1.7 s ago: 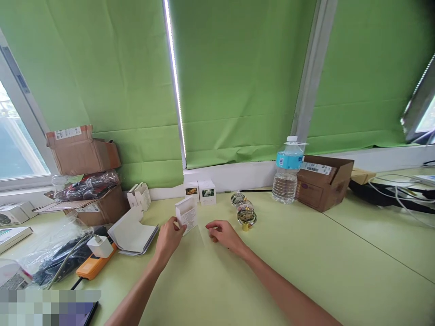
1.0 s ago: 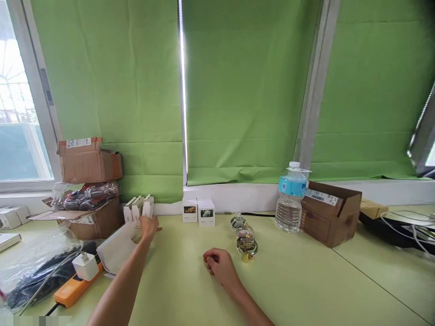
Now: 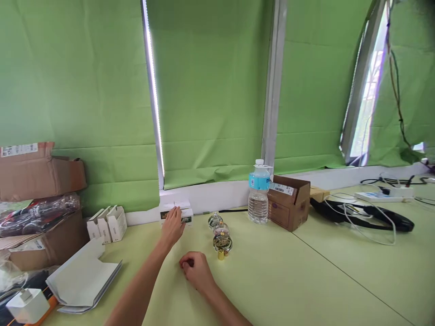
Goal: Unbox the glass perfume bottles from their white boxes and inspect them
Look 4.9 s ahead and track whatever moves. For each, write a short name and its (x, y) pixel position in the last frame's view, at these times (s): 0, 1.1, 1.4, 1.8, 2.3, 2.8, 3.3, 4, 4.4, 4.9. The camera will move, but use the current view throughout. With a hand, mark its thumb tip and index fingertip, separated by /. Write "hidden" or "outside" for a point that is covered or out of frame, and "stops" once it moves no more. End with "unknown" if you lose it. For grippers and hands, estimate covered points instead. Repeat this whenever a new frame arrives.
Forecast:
white perfume box with flower picture: (184, 213) (173, 275) (169, 277) (170, 277) (169, 283) (171, 270) (161, 276) (163, 275) (167, 281) (166, 281)
left hand: (184, 225)/(182, 210) (181, 278)/(177, 255) (180, 284)/(167, 251) (184, 286)/(170, 254) (179, 296)/(171, 262) (184, 288)/(165, 255) (181, 283)/(164, 253) (180, 284)/(162, 253) (182, 294)/(164, 255) (184, 296)/(164, 254)
right hand: (187, 266)/(179, 267) (179, 251)/(174, 265) (171, 264)/(168, 257) (177, 273)/(181, 277) (181, 289)/(183, 286) (185, 253)/(184, 245) (163, 272)/(161, 270) (176, 271)/(173, 276) (181, 279)/(172, 268) (180, 277)/(174, 281)

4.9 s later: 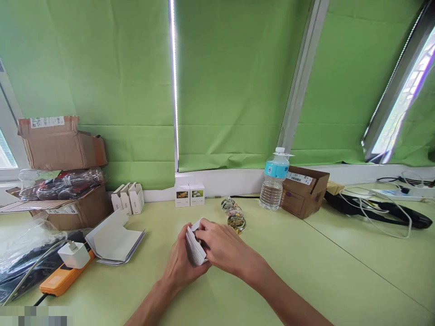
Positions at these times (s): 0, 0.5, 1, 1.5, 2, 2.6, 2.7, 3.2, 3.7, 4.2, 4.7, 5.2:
white perfume box with flower picture: (196, 245) (198, 249) (199, 249) (198, 249) (194, 247) (193, 246) (191, 245) (188, 242) (167, 239) stops
round glass perfume bottle: hidden hidden hidden hidden hidden hidden (205, 241) (206, 237) (206, 252) (203, 256) (195, 247) (198, 246)
silver perfume cap: hidden hidden hidden hidden hidden (207, 240) (209, 237) (218, 227) (213, 240) (206, 236) (212, 236) (213, 245)
left hand: (207, 260)/(189, 225) (207, 261)/(200, 226) (205, 268)/(205, 229) (201, 272)/(204, 233) (201, 268)/(200, 231) (202, 262)/(200, 234) (200, 260)/(197, 233) (196, 254)/(192, 232) (217, 275)/(207, 231) (218, 276)/(209, 243) (205, 256)/(196, 241) (202, 252)/(198, 242)
right hand: (207, 244)/(201, 247) (209, 242)/(204, 247) (212, 246)/(215, 249) (211, 247)/(215, 249) (203, 250)/(201, 251) (202, 250)/(204, 250) (205, 245)/(206, 247) (218, 231)/(222, 235) (219, 244)/(219, 244) (205, 240)/(204, 240) (214, 242)/(211, 238) (221, 253)/(214, 248)

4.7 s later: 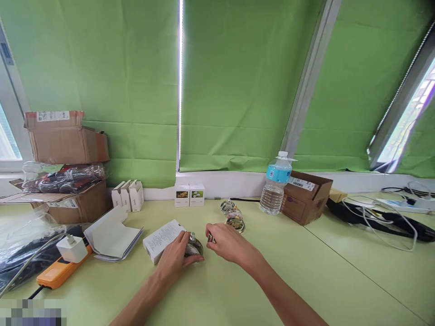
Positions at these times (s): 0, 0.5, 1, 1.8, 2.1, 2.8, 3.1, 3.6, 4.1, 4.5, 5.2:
round glass perfume bottle: (193, 248) (195, 247) (196, 252) stops
silver perfume cap: (210, 237) (211, 247) hidden hidden hidden hidden hidden hidden hidden hidden hidden
left hand: (202, 257)/(194, 241) (199, 253)/(196, 243) (200, 258)/(195, 257) (201, 261)/(197, 261) stops
right hand: (212, 244)/(209, 239) (218, 255)/(212, 250) (200, 235)/(199, 237) (195, 242)/(201, 245) (198, 242)/(201, 250) (198, 242)/(200, 249) (199, 241)/(198, 249) (197, 244)/(197, 246) (199, 243)/(202, 250) (200, 243)/(201, 250) (197, 243)/(204, 252)

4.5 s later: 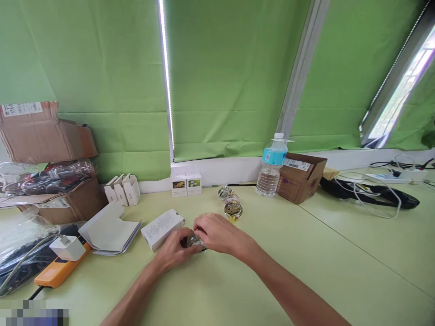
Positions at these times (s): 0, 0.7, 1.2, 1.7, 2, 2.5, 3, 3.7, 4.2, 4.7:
round glass perfume bottle: (194, 242) (195, 242) (200, 239) (198, 240) (198, 240) (197, 238) (195, 237) (231, 216) (240, 222) (237, 219)
small perfume bottle stopper: hidden hidden (211, 203) (216, 216) (230, 232) (225, 240) (226, 241) stops
left hand: (202, 247)/(195, 248) (202, 246)/(197, 247) (202, 245)/(190, 248) (201, 245)/(190, 248) (201, 245)/(189, 248) (201, 242)/(193, 246) (202, 239)/(191, 246) (202, 226)/(203, 228) (202, 234)/(201, 241) (204, 236)/(201, 242)
right hand: (199, 231)/(199, 237) (196, 230)/(203, 238) (210, 203)/(208, 210) (217, 221)/(216, 222) (231, 234)/(228, 235) (230, 244)/(222, 245) (225, 235)/(220, 231) (241, 223)/(236, 213) (247, 225)/(243, 220) (245, 224)/(242, 217)

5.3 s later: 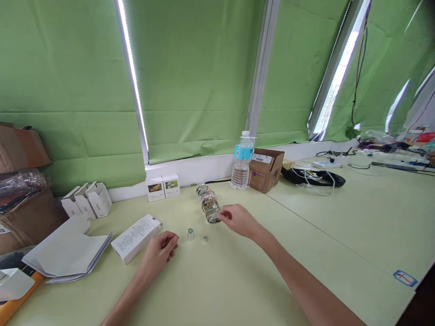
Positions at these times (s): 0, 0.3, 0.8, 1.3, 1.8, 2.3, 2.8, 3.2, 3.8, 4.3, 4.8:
white perfume box with flower picture: (136, 237) (136, 237) (136, 237) (136, 237) (136, 237) (136, 237) (129, 238) (139, 233) (172, 241) (172, 245) (138, 251)
silver perfume cap: (190, 234) (191, 234) (209, 226) stops
small perfume bottle stopper: (205, 238) (205, 238) (205, 238) (203, 238) (216, 227) (217, 226) hidden hidden hidden hidden hidden
white cardboard insert: hidden hidden hidden hidden hidden hidden hidden hidden (193, 231) (196, 235) (198, 214)
left hand: (181, 237)/(179, 243) (182, 238)/(180, 243) (181, 237)/(180, 244) (181, 238)/(180, 245) (181, 238)/(180, 245) (180, 238)/(180, 245) (163, 231)/(164, 226) (150, 237)/(140, 224) (174, 253)/(175, 231) (175, 255)/(177, 233) (177, 250)/(164, 218)
right hand: (219, 216)/(222, 222) (197, 253)/(188, 236) (208, 235)/(212, 238) (208, 247)/(212, 256) (218, 253)/(220, 252) (212, 246)/(216, 243) (201, 243)/(210, 255) (201, 238)/(206, 250) (193, 240)/(195, 237) (191, 241)/(194, 250) (217, 209)/(216, 219)

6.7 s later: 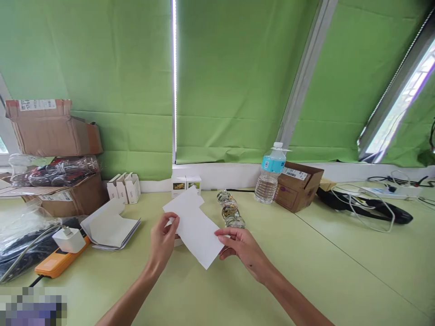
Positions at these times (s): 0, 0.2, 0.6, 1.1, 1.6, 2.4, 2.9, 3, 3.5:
white cardboard insert: (194, 227) (198, 226) (183, 214) (118, 208) (111, 222) (117, 217) (112, 221) stops
left hand: (181, 218)/(178, 218) (194, 233)/(185, 214) (176, 221)/(170, 204) (113, 218)/(108, 204) (112, 226)/(116, 213) (101, 236)/(117, 218) (111, 228)/(111, 217) (109, 228)/(109, 216) (120, 221)/(122, 213)
right hand: (219, 237)/(215, 236) (221, 232)/(218, 230) (223, 230)/(218, 221) (213, 243)/(207, 242) (212, 247)/(206, 250) (210, 253)/(206, 258) (209, 254)/(207, 263) stops

